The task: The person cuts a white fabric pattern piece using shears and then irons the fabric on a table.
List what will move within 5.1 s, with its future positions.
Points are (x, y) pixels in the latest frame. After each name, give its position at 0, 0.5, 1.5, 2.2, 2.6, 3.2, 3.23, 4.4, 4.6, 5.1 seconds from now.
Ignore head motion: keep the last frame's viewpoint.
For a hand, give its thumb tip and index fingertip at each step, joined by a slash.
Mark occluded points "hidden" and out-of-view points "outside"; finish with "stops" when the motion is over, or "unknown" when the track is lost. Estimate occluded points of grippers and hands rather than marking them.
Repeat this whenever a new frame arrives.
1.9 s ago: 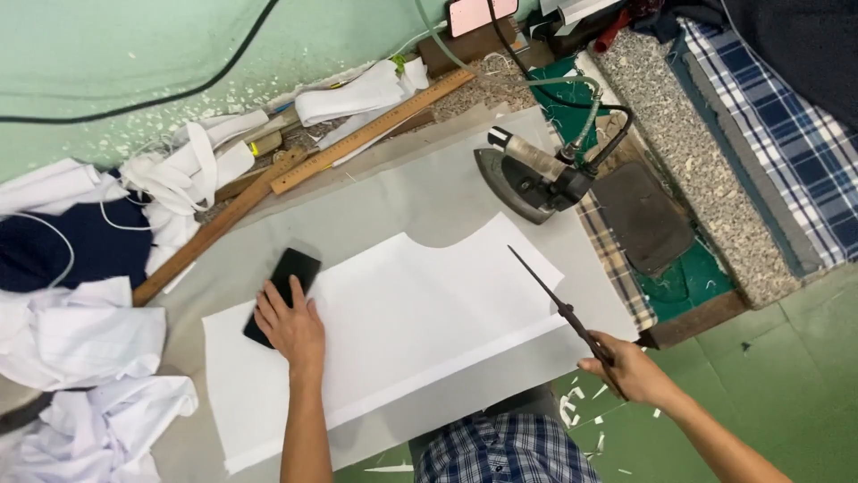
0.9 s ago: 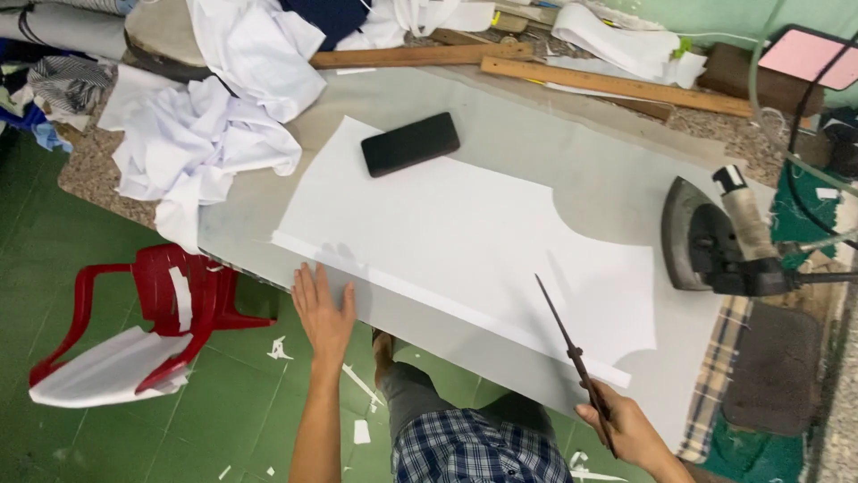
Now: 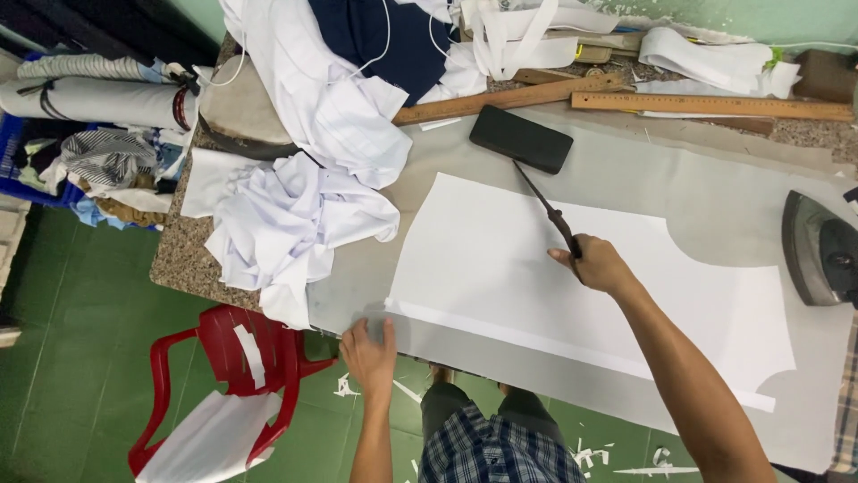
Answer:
large dark metal shears: (555, 217) (607, 318) (597, 342) (576, 420) (542, 412) (542, 406) (542, 406) (544, 404) (540, 387) (538, 385)
plain white fabric shirt panel: (590, 282) (590, 282) (597, 294) (610, 298) (602, 292) stops
left hand: (388, 323)/(367, 322) (443, 300)/(440, 301) (461, 301)/(460, 297) (540, 365)/(522, 315) (526, 342)/(523, 319) (526, 344)/(529, 336) stops
right hand: (550, 252)/(574, 266) (606, 356)/(608, 355) (593, 391)/(583, 378) (571, 477)/(565, 460) (552, 467)/(530, 461) (539, 453)/(524, 448) (539, 452)/(524, 447) (541, 446)/(528, 445) (537, 429)/(524, 432) (529, 425)/(525, 436)

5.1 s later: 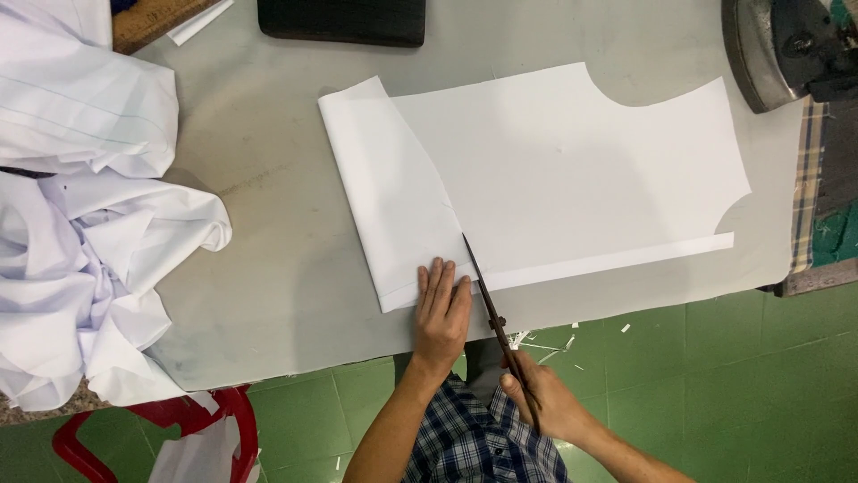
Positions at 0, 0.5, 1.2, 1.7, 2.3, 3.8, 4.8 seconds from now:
large dark metal shears: (496, 323) (491, 305) (491, 300) (484, 285) (484, 275) (482, 246) (472, 221)
right hand: (501, 381)/(500, 383) (500, 364)/(490, 357) (503, 357)/(491, 346) (492, 343)/(487, 337) (495, 330)/(485, 325) (494, 300)/(488, 303) (484, 270)/(493, 283)

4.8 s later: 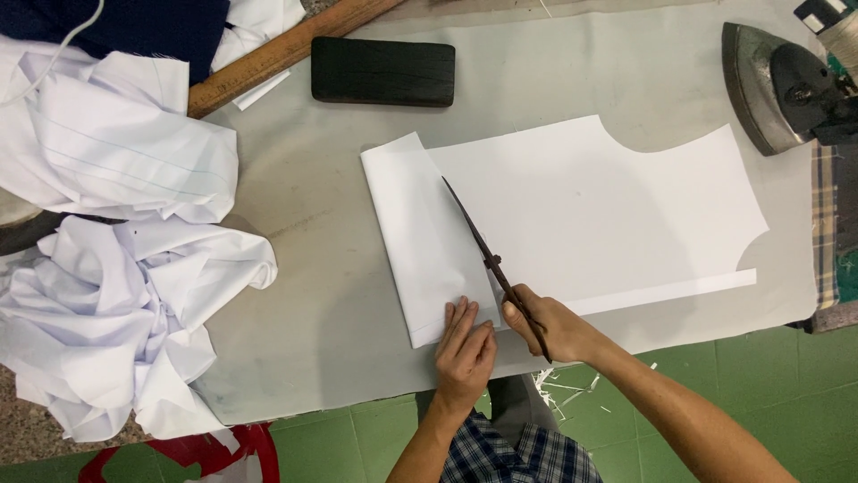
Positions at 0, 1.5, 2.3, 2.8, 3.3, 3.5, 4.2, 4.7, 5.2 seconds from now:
large dark metal shears: (492, 262) (480, 240) (468, 232) (546, 164) (558, 66) (549, 59) stops
plain white fabric shirt panel: (560, 227) (560, 227) (560, 227) (560, 227) (560, 227) (560, 227) (489, 261) (333, 420) outside
left hand: (491, 327)/(490, 324) (489, 327)/(490, 326) (486, 329)/(487, 328) (484, 334)/(483, 327) (496, 337)/(489, 328) (494, 338)/(486, 321) (329, 415)/(306, 402) outside outside
right hand: (503, 308)/(512, 320) (494, 279)/(504, 299) (475, 270)/(493, 292) (536, 224)/(562, 222) (580, 137)/(579, 101) (617, 224)/(628, 195) (586, 334)/(610, 271) (477, 380)/(453, 358) outside

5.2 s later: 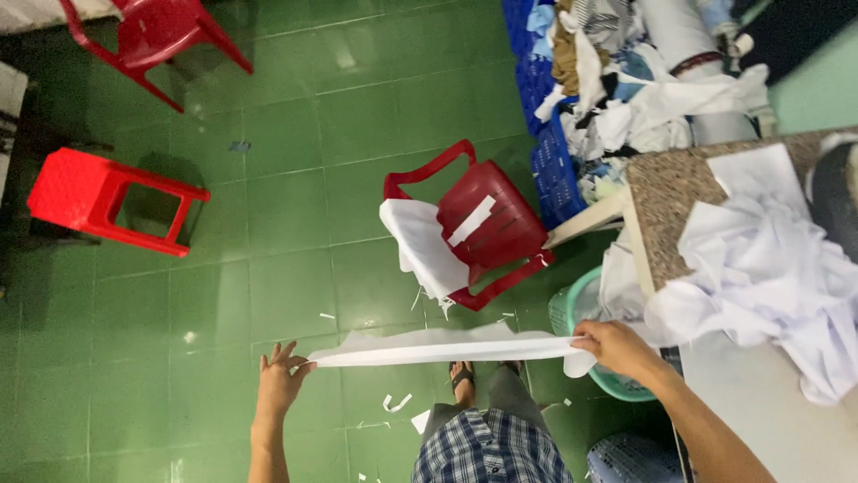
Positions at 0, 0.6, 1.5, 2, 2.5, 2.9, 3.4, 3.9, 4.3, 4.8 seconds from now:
plain white fabric shirt panel: (449, 349) (410, 258) (430, 273) (464, 295) stops
left hand: (316, 366)/(309, 358) (299, 277)/(291, 283) (440, 310)/(429, 317) (576, 353)/(562, 323) outside (793, 400)/(820, 375) (782, 408)/(800, 378) (821, 421)/(845, 405) outside outside
right hand: (575, 343)/(574, 342) (477, 176)/(477, 176) (562, 326)/(569, 317) outside outside outside outside outside outside outside

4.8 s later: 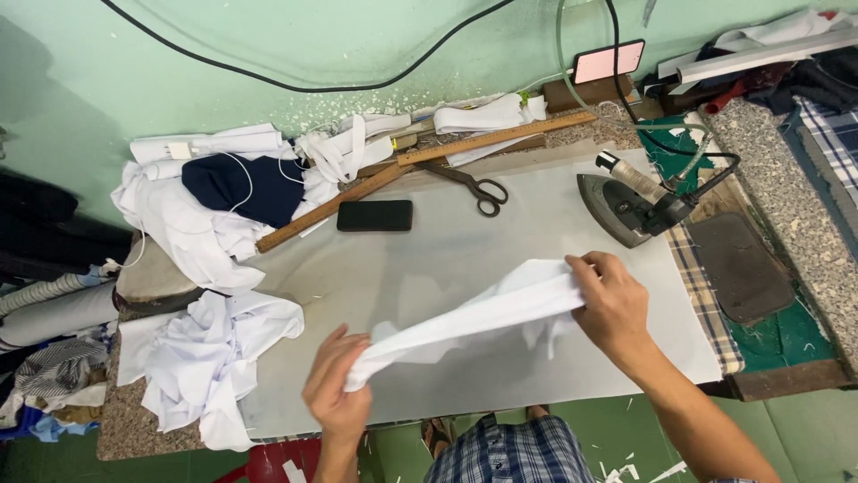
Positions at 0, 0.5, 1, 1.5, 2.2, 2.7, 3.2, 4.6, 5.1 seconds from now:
white fabric panel with blue writing: (469, 315) (439, 367) (467, 386) (469, 348) (486, 356) (485, 362) (476, 364) stops
steam iron: (630, 204) (630, 204) (630, 204) (630, 204) (630, 204) (630, 204) (630, 204) (628, 237) (646, 230)
left hand: (364, 356)/(366, 346) (267, 435)/(255, 423) (321, 342)/(315, 328) (372, 388)/(348, 372) (366, 416)/(339, 399) (271, 330)/(237, 321) (365, 430)/(343, 400) (651, 399)/(618, 368) (507, 365)/(477, 346)
right hand: (581, 282)/(573, 258) (592, 377)/(591, 380) (592, 307)/(587, 292) (589, 358)/(601, 329) (606, 393)/(609, 355) (560, 372)/(566, 339) (557, 397)/(572, 368) (620, 221)/(633, 213) (623, 216)/(635, 215)

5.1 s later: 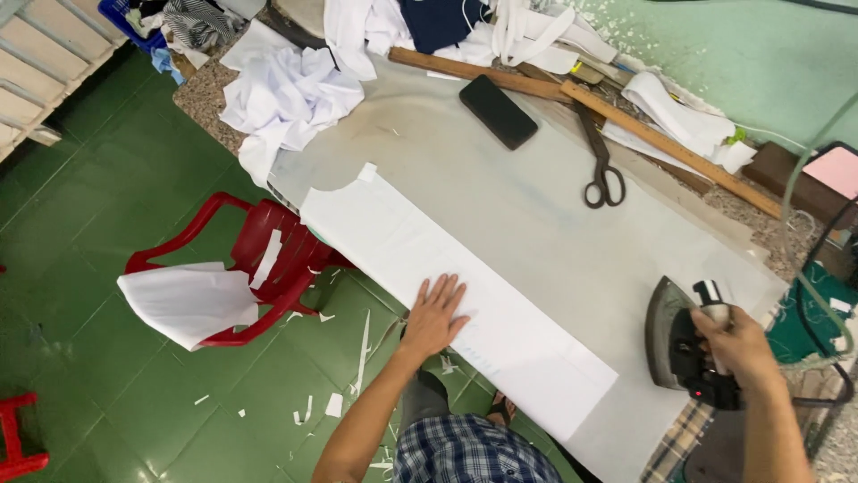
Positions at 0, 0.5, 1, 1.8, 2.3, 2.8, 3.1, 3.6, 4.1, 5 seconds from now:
steam iron: (697, 345) (516, 276) (359, 177) (521, 322) (647, 416) (731, 450) (764, 455) stops
left hand: (471, 314)/(465, 281) (320, 162)/(299, 142) (304, 171)/(291, 151) (305, 166)/(293, 145) unknown
right hand: (695, 311)/(705, 322) (505, 266)/(533, 256) (327, 171)/(351, 169) (515, 285)/(527, 309) (655, 388)/(669, 407) (766, 428)/(785, 447) outside/(790, 475) (525, 421)/(564, 401) (494, 404)/(529, 385) (586, 368)/(592, 360)

